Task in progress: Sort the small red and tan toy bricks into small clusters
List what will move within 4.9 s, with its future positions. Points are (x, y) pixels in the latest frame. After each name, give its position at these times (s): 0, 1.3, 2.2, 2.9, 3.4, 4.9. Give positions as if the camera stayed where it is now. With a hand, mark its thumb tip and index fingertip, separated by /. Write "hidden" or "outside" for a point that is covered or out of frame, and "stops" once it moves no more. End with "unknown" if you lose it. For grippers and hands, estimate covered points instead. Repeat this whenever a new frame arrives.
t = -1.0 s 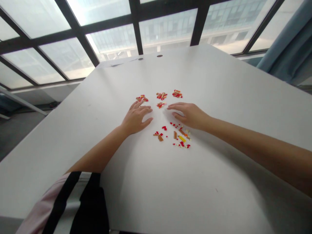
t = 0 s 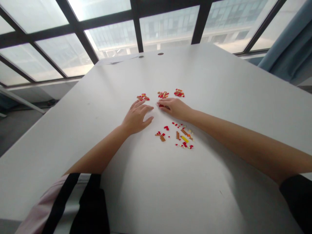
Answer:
left hand: (151, 117)/(153, 110) (151, 117)/(153, 110) (151, 117)/(154, 113) (157, 136)/(158, 125) stops
right hand: (160, 108)/(154, 106) (160, 108)/(155, 110) (187, 123)/(179, 122) (189, 121)/(184, 127) (189, 121)/(188, 130) (186, 123)/(183, 127)

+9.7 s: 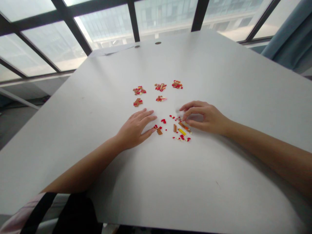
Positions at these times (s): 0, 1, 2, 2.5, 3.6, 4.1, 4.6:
tiny pale yellow brick: hidden hidden hidden (183, 107) (180, 96) stops
small orange-tan brick: hidden hidden hidden (187, 128) (187, 128) (184, 126) (185, 121)
right hand: (185, 121)/(183, 122) (185, 121)/(183, 123) (187, 120)/(183, 122) (184, 106)/(184, 109) (178, 120)/(179, 120) (184, 126)/(183, 127) (187, 123)/(184, 125)

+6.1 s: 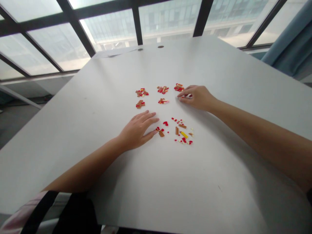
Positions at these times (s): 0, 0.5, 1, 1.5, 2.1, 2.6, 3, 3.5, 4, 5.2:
small red brick: hidden hidden (165, 122) (165, 122) (165, 122) (165, 123) (187, 99) (186, 97) hidden (186, 98)
left hand: (156, 131)/(159, 121) (156, 131)/(159, 121) (154, 129)/(158, 121) (153, 127)/(156, 128) stops
right hand: (180, 98)/(176, 98) (183, 97)/(180, 98) (177, 120)/(173, 121) (169, 133)/(164, 134) (174, 127)/(170, 129) (169, 125)/(166, 126) (188, 100)/(185, 102) (190, 97)/(186, 96) (180, 108)/(176, 109) (168, 124)/(168, 125)

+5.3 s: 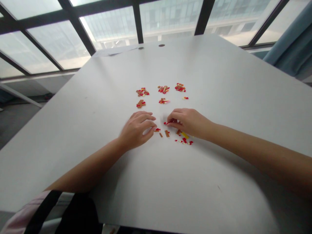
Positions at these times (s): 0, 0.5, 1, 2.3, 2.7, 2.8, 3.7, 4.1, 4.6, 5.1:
small red brick: (166, 123) (166, 123) (169, 123) (186, 99) stops
right hand: (168, 124)/(169, 125) (170, 124)/(165, 124) (170, 123)/(167, 125) (191, 99)/(185, 99) (192, 98)/(185, 100) (193, 99)/(186, 99) (182, 119)/(176, 123) (185, 121)/(178, 124) (190, 121)/(184, 125) (185, 133)/(183, 138)

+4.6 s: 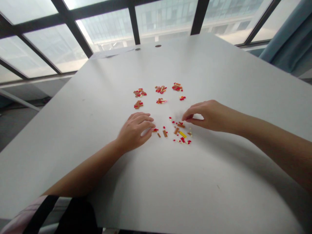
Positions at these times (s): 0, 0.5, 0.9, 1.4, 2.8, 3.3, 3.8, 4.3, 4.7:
red rectangular brick: (182, 139) (182, 139) (184, 136) (191, 107) (184, 98) stops
left hand: (151, 127)/(154, 128) (151, 127)/(154, 128) (151, 127)/(154, 128) (151, 127)/(154, 128) (151, 127)/(154, 128) (149, 124)/(151, 125) (155, 130)/(155, 130) stops
right hand: (188, 120)/(182, 124) (183, 133)/(181, 137) (184, 134)/(180, 139) (192, 107)/(191, 109) (184, 113)/(178, 113) (173, 130)/(162, 128) (182, 133)/(171, 135) (187, 121)/(178, 124) (182, 128)/(177, 130)

